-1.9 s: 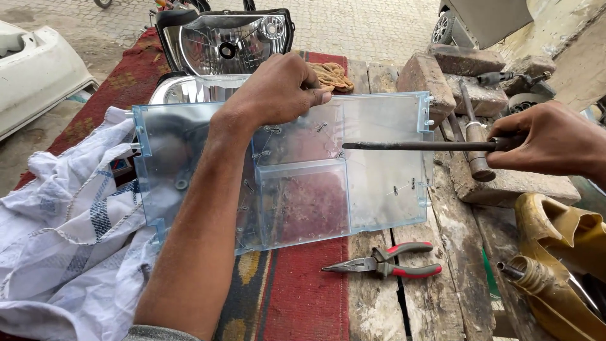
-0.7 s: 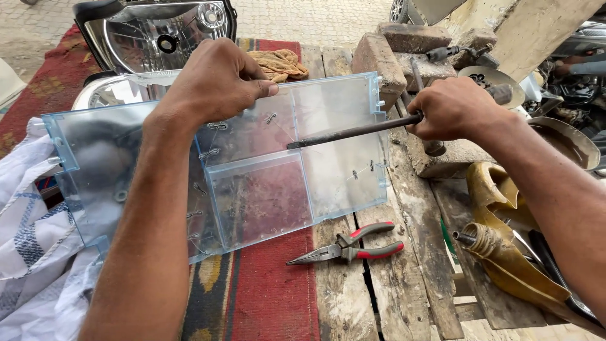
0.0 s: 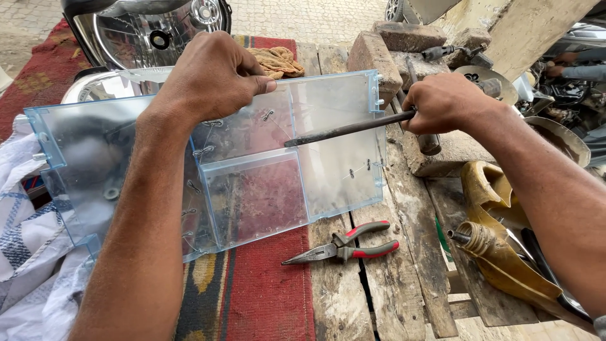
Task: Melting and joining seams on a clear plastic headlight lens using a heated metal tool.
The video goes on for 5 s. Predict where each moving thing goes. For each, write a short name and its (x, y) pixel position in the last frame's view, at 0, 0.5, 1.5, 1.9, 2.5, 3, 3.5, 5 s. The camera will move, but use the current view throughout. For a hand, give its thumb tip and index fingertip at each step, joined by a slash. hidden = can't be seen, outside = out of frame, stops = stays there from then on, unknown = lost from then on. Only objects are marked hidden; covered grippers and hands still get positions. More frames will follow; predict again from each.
left hand: (271, 84)/(231, 85) (273, 85)/(228, 83) (273, 85)/(229, 83) (274, 85)/(231, 86) (276, 85)/(236, 93) (276, 85)/(234, 88) (276, 76)/(227, 80) (260, 19)/(240, 90)
right hand: (411, 123)/(406, 124) (413, 116)/(410, 112) (419, 123)/(415, 109) (419, 116)/(418, 111) (425, 114)/(428, 118) (424, 121)/(420, 116) (412, 128)/(415, 126) (422, 138)/(426, 138)

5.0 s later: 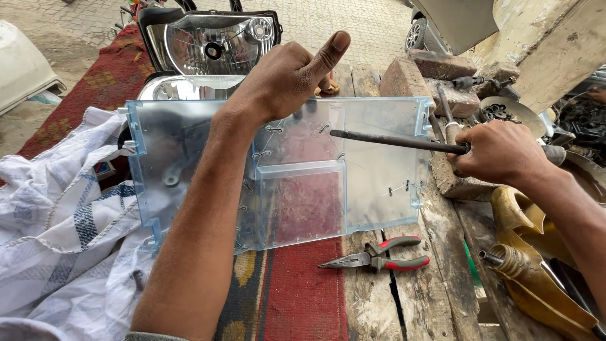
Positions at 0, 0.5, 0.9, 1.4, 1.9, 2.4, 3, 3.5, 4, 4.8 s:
metal soldering rod with wooden handle: (447, 148) (477, 163) (486, 157) (504, 118) (476, 133) (495, 130) stops
clear blue-tinted plastic panel: (282, 170) (283, 171) (280, 172) (288, 170) (286, 169) (282, 171) (290, 170) (291, 170) stops
left hand: (348, 42)/(308, 100) (347, 93)/(300, 101) (336, 104)/(313, 107) (342, 103)/(335, 104) (340, 101)/(336, 102) (338, 101)/(335, 101) (337, 104)/(339, 105) stops
right hand: (461, 160)/(464, 160) (476, 170)/(498, 177) (489, 161)/(503, 170) (486, 120)/(489, 128) (469, 131)/(480, 133) (434, 100)/(431, 101) (434, 110)/(424, 102) (435, 114)/(427, 106) stops

